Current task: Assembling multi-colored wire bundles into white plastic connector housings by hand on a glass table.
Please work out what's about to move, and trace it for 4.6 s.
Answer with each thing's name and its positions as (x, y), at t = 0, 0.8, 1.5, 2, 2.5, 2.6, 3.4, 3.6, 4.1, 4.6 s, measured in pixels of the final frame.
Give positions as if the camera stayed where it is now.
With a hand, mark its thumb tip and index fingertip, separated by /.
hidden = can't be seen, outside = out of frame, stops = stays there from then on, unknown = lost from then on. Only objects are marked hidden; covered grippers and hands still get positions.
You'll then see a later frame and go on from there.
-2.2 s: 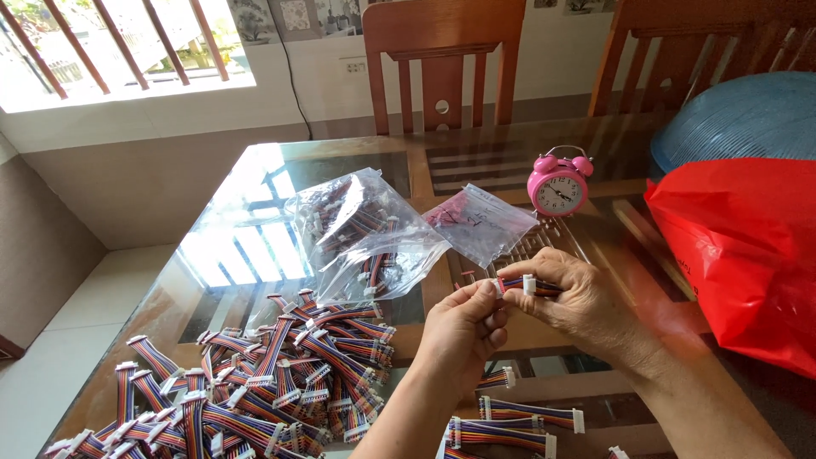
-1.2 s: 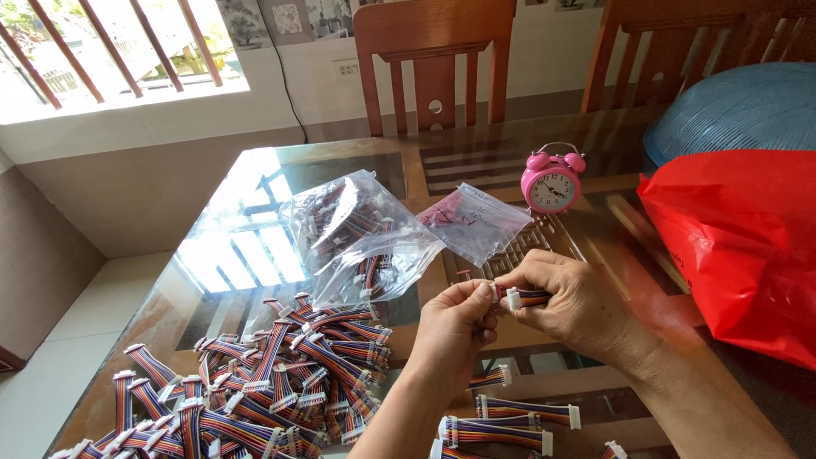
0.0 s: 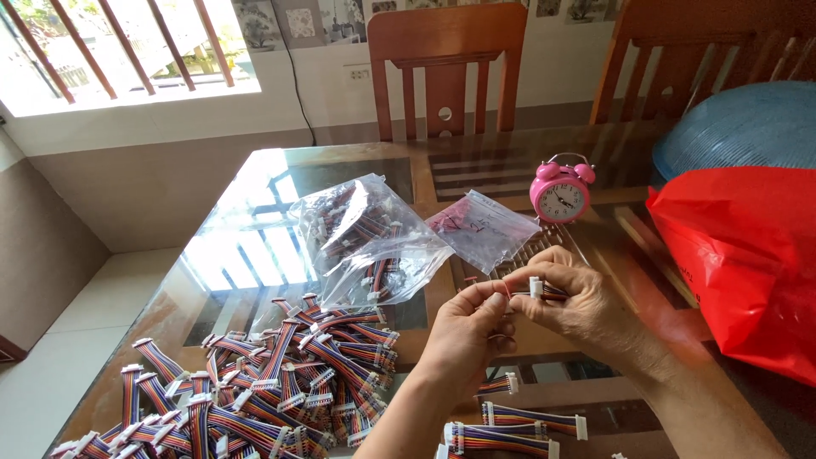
multi-colored wire bundle with white connector: (513, 295) (519, 302) (512, 310) (515, 308) (523, 312) (520, 312) (507, 301) (507, 305) (507, 313) (506, 291)
dark wire bundle with white connector housing: (546, 289) (550, 304) (536, 312) (540, 311) (534, 313) (532, 313) (530, 291) (524, 304) (517, 312) (538, 286)
left hand: (504, 294)/(510, 289) (504, 304)/(513, 296) (504, 308)/(490, 284) (505, 309)/(496, 297) (500, 313)/(489, 299) (501, 313)/(488, 298) (490, 303)/(489, 292) (494, 303)/(500, 297) (505, 308)/(505, 303) (484, 298)/(486, 288)
right hand: (513, 305)/(503, 286) (519, 309)/(504, 291) (523, 320)/(505, 301) (519, 321)/(512, 314) (519, 328)/(517, 321) (521, 326)/(509, 315) (527, 298)/(518, 293) (523, 302)/(524, 313) (510, 309)/(510, 320) (539, 285)/(544, 305)

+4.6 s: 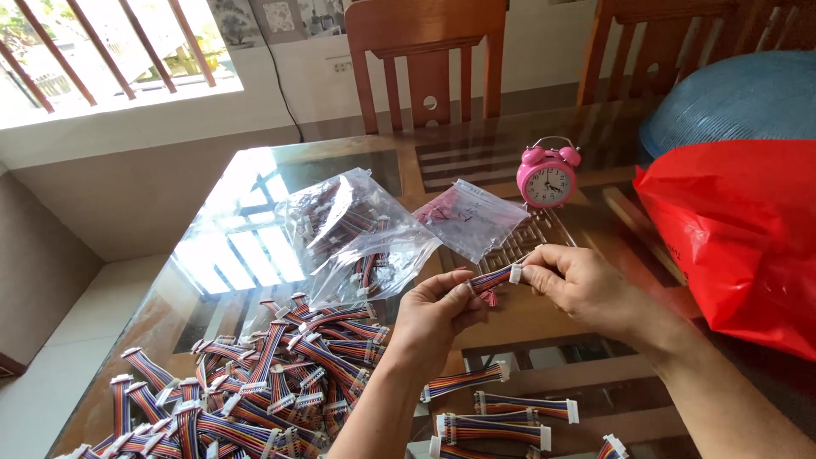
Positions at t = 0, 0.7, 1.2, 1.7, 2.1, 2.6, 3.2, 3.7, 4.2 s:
multi-colored wire bundle with white connector: (490, 279) (466, 291) (402, 314) (338, 337) stops
dark wire bundle with white connector housing: (522, 273) (497, 298) (492, 343) (539, 251) (511, 277) (527, 252) (521, 265) (520, 270) (528, 269)
multi-colored wire bundle with white connector: (465, 380) (465, 380) (452, 350) (502, 249) (404, 197) (460, 245) (492, 272) (493, 278) (497, 279)
left hand: (469, 287)/(472, 278) (453, 286)/(462, 274) (365, 294)/(369, 274) (476, 256)/(478, 238) (423, 233)/(427, 224) (454, 265)/(454, 255) (489, 269)/(493, 281) (489, 276)/(492, 283) (486, 281)/(484, 271)
right hand: (523, 271)/(529, 291) (500, 290)/(491, 297) (501, 367)/(490, 356) (513, 246)/(505, 265) (503, 284)/(499, 280) (515, 266)/(523, 277) (495, 278)/(485, 265) (495, 285)/(485, 273) (499, 283)/(496, 266)

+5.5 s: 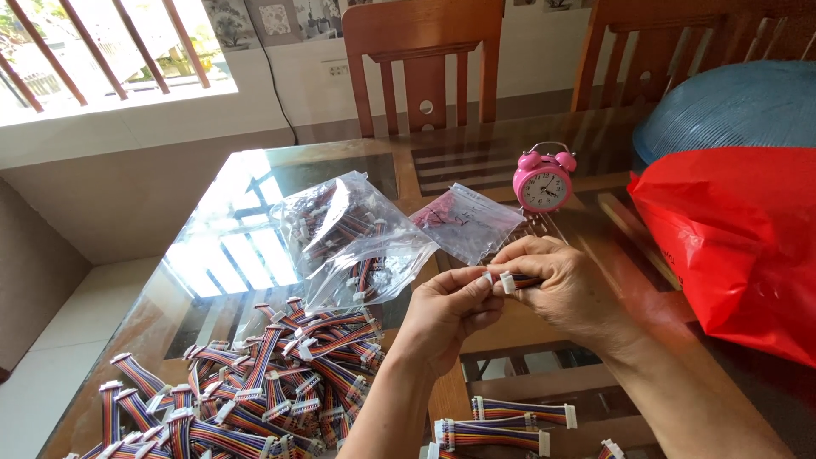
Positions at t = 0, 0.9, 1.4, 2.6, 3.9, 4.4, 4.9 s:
dark wire bundle with white connector housing: (520, 282) (520, 284) (508, 289) stops
right hand: (493, 295)/(491, 283) (496, 292)/(488, 282) (499, 295)/(486, 274) (499, 279)/(511, 294) (501, 276)/(508, 290) (510, 282)/(505, 292) (509, 290)/(508, 301)

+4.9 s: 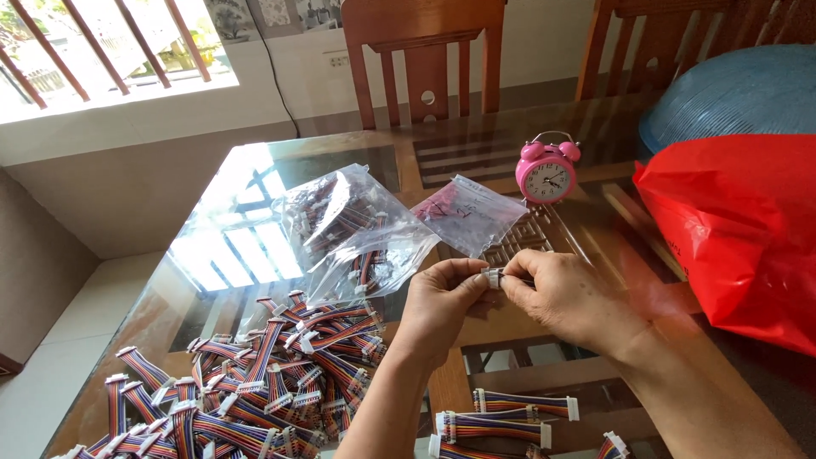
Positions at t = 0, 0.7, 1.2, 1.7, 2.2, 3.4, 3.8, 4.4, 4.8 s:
dark wire bundle with white connector housing: (502, 278) (513, 279) (491, 374) (520, 295) (532, 237) (471, 259) (463, 262) (546, 259) (525, 281)
multi-colored wire bundle with white connector: (488, 277) (311, 301) hidden hidden hidden hidden hidden hidden hidden
multi-colored wire bundle with white connector: (525, 404) (525, 404) (531, 399) (532, 327) (518, 282) (430, 233) (434, 234) (494, 269) (494, 277)
multi-colored wire bundle with white connector: (497, 428) (497, 428) (497, 428) (516, 368) stops
multi-colored wire bundle with white connector: (491, 416) (491, 416) (491, 416) (519, 353) stops
left hand: (488, 277)/(490, 268) (288, 268)/(293, 262) (463, 291)/(466, 283) (505, 395)/(514, 390) (483, 274)/(507, 288) (402, 260)/(400, 257) (407, 261)/(403, 258) (478, 276)/(475, 270) (485, 280)/(485, 273)
right hand: (509, 282)/(509, 293) (501, 303)/(495, 276) (498, 406)/(511, 381) (506, 315)/(521, 318) (513, 257)/(513, 246) (472, 264)/(462, 269) (470, 269)/(474, 262) (516, 272)/(501, 262) (501, 285)/(493, 270)

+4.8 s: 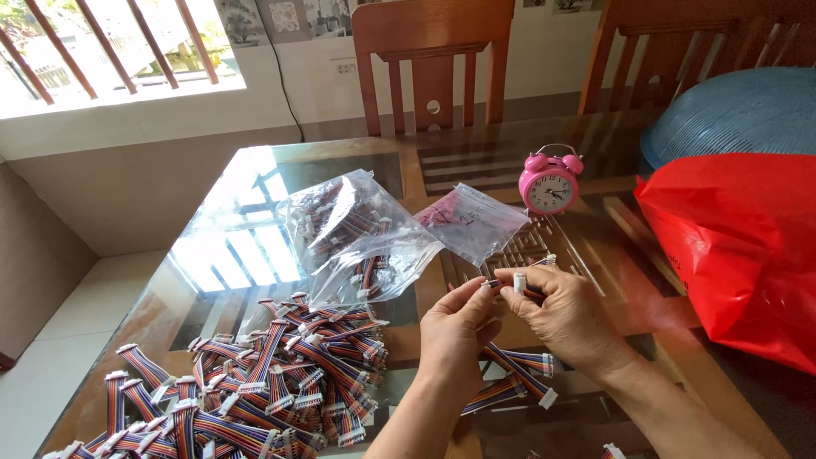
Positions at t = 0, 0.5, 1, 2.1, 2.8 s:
right hand: (503, 293)/(496, 277) (505, 303)/(484, 274) (505, 303)/(491, 276) (507, 305)/(488, 277) (509, 312)/(501, 286)

